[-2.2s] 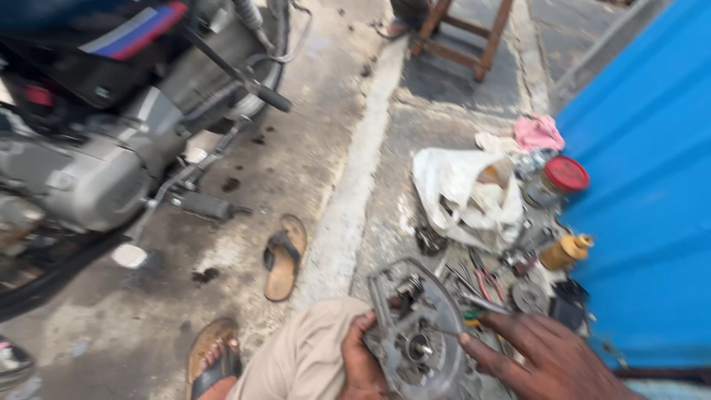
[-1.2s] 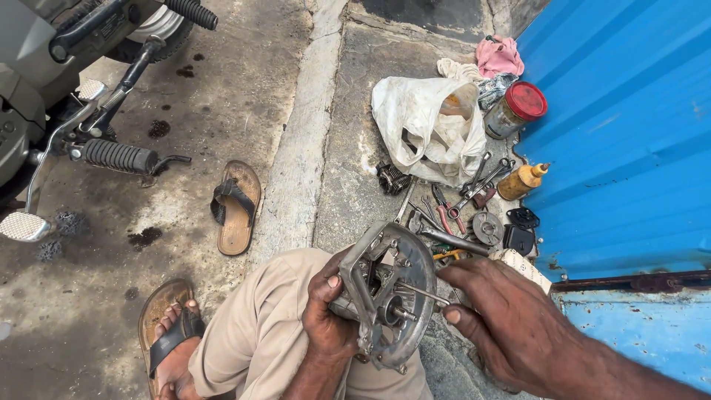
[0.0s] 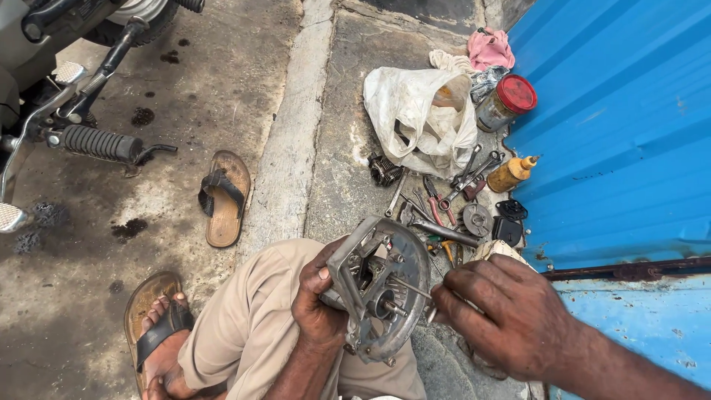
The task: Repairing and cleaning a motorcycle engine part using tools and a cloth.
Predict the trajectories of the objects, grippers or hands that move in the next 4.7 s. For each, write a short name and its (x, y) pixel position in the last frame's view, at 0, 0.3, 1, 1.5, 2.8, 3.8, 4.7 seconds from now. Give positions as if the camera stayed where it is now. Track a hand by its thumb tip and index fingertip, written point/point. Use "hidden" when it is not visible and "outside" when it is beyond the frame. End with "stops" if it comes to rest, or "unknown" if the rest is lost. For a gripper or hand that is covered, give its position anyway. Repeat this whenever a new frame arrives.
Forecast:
L-shaped steel Allen key: (416, 290) (424, 288) (408, 284) (415, 282) (407, 277) stops
right hand: (443, 320)/(442, 293) (438, 313)/(453, 262) (425, 324)/(429, 297) (425, 312)/(447, 293) (410, 300)/(423, 264) (428, 291)/(442, 269) (438, 297)/(450, 291)

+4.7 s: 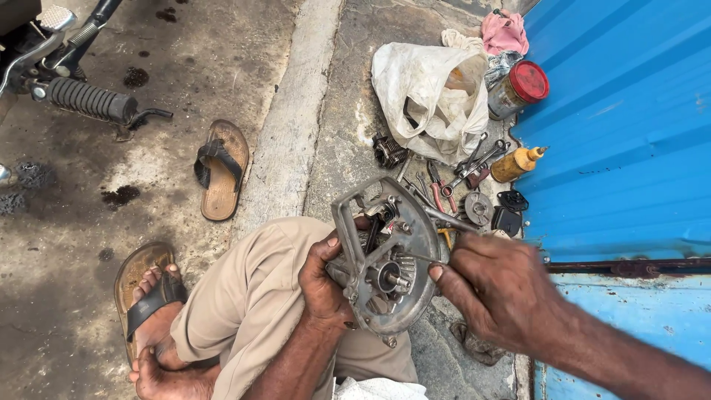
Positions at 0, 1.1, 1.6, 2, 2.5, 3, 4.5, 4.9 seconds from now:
grey metal engine crankcase: (383, 259) hidden hidden hidden (386, 227) (386, 235) (384, 242) (382, 241)
L-shaped steel Allen key: (420, 257) hidden hidden hidden (434, 199) (429, 227) (425, 234) (439, 238)

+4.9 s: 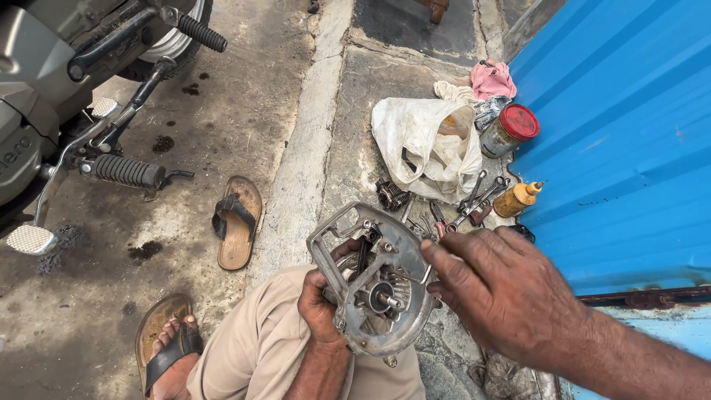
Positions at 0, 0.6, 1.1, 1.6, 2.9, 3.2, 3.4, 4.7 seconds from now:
grey metal engine crankcase: (372, 283) (374, 282) (383, 288) (380, 289) (383, 282) (382, 274) stops
L-shaped steel Allen key: (416, 279) (406, 274) (417, 282) (421, 286) (417, 270) (445, 248) (420, 305) (397, 296)
left hand: (323, 271)/(356, 241) (326, 272)/(358, 242) (331, 276)/(359, 246) (328, 278)/(351, 247) (335, 280)/(355, 237) (329, 265)/(354, 240) (331, 260)/(363, 240) (335, 264)/(357, 241)
right hand: (434, 281)/(439, 252) (440, 309)/(424, 275) (438, 299)/(436, 261) (432, 310)/(446, 290) (432, 275)/(440, 282) (467, 267)/(470, 257) (453, 304)/(454, 285) (420, 308)/(428, 304)

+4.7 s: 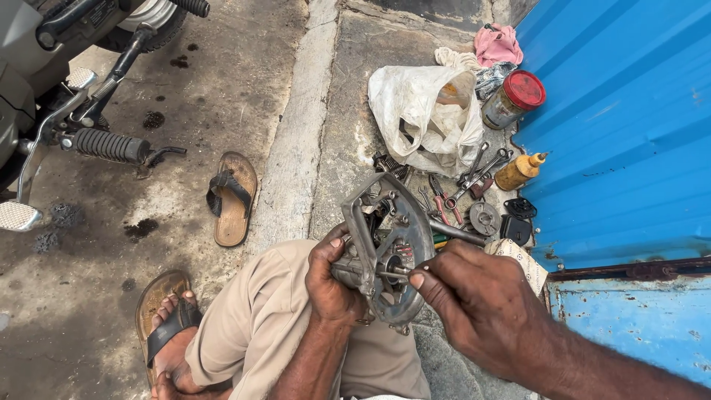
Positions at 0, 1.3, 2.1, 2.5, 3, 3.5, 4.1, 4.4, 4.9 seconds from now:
grey metal engine crankcase: (384, 251) (388, 260) (390, 263) (383, 261) stops
L-shaped steel Allen key: (396, 276) (429, 275) (415, 287) (427, 277) (434, 292) (422, 289) (421, 291) (411, 290) (412, 294)
left hand: (333, 244)/(356, 220) (346, 252)/(361, 223) (344, 254)/(366, 230) (338, 257)/(356, 225) (340, 259)/(359, 226) (335, 260)/(355, 224) (332, 260)/(355, 228) (330, 260)/(355, 228) (336, 262)/(361, 230)
right hand: (420, 287)/(428, 283) (457, 283)/(448, 270) (431, 300)/(438, 265) (453, 275)/(455, 293) (463, 291)/(468, 292) (449, 294)/(455, 292) (449, 288)/(447, 288) (436, 304)/(449, 295) (435, 317)/(436, 290)

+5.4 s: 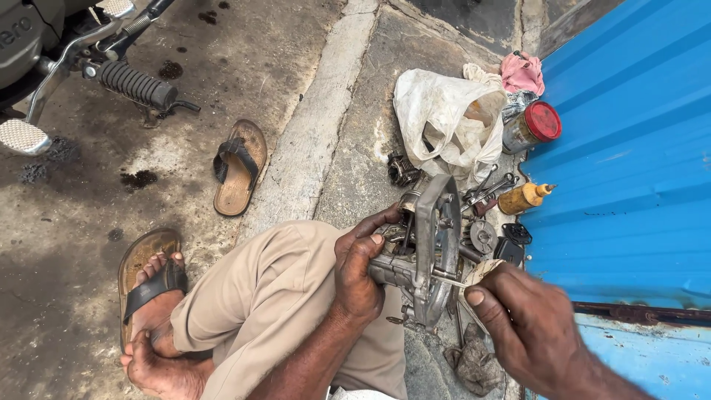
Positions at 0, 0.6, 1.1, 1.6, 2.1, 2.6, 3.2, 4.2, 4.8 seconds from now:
grey metal engine crankcase: (420, 254) (429, 263) (427, 258) (431, 260) (432, 258) (436, 257) (432, 257) (433, 254) (434, 250)
L-shaped steel Allen key: (449, 281) (466, 296) (459, 288) (472, 292) (471, 292) (475, 299) (464, 291) (467, 288) (478, 290)
left hand: (375, 241)/(399, 215) (385, 245)/(405, 216) (382, 243)/(401, 213) (385, 246)/(406, 216) (387, 245)/(406, 214) (393, 249)/(408, 214) (387, 244)/(410, 216) (388, 240)/(407, 216) (392, 254)/(396, 208)
right hand: (474, 304)/(485, 299) (485, 294)/(489, 290) (486, 302)/(492, 317) (485, 294)/(488, 277) (490, 306)/(490, 301) (497, 288)/(492, 285) (486, 336)/(482, 288) (476, 293)/(486, 270) (492, 282)/(490, 313)

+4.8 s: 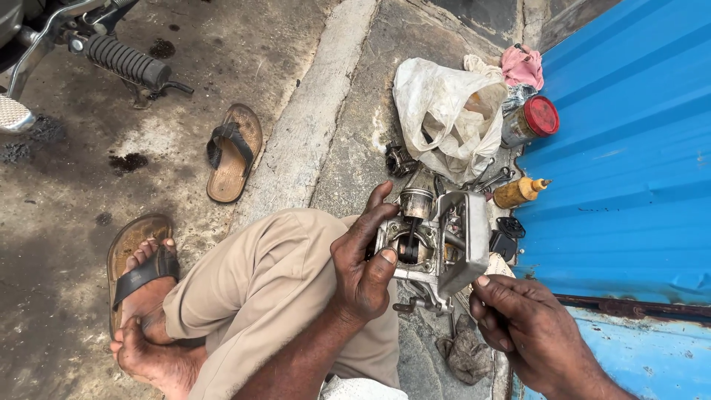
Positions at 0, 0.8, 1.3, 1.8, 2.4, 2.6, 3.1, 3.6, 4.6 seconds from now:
grey metal engine crankcase: (430, 247) (378, 220) (416, 258) (411, 244) (420, 245) (424, 246) (429, 253) stops
L-shaped steel Allen key: (470, 288) (421, 275) (444, 303) (447, 300) (453, 296) (454, 295) (451, 296) (476, 300) (469, 300)
left hand: (387, 250)/(392, 203) (329, 219)/(369, 205) (375, 237)/(399, 217) (365, 227)/(400, 216) (368, 227)/(398, 210) (373, 230)/(400, 211) (385, 241)/(407, 214) (381, 233)/(408, 217) (380, 233)/(408, 217)
right hand: (484, 280)/(481, 311) (463, 310)/(454, 303) (450, 317)/(462, 295) (503, 337)/(508, 317) (474, 323)/(476, 301) (476, 327)/(475, 302) (469, 305)/(465, 300) (502, 337)/(500, 294) (504, 318)/(503, 287)

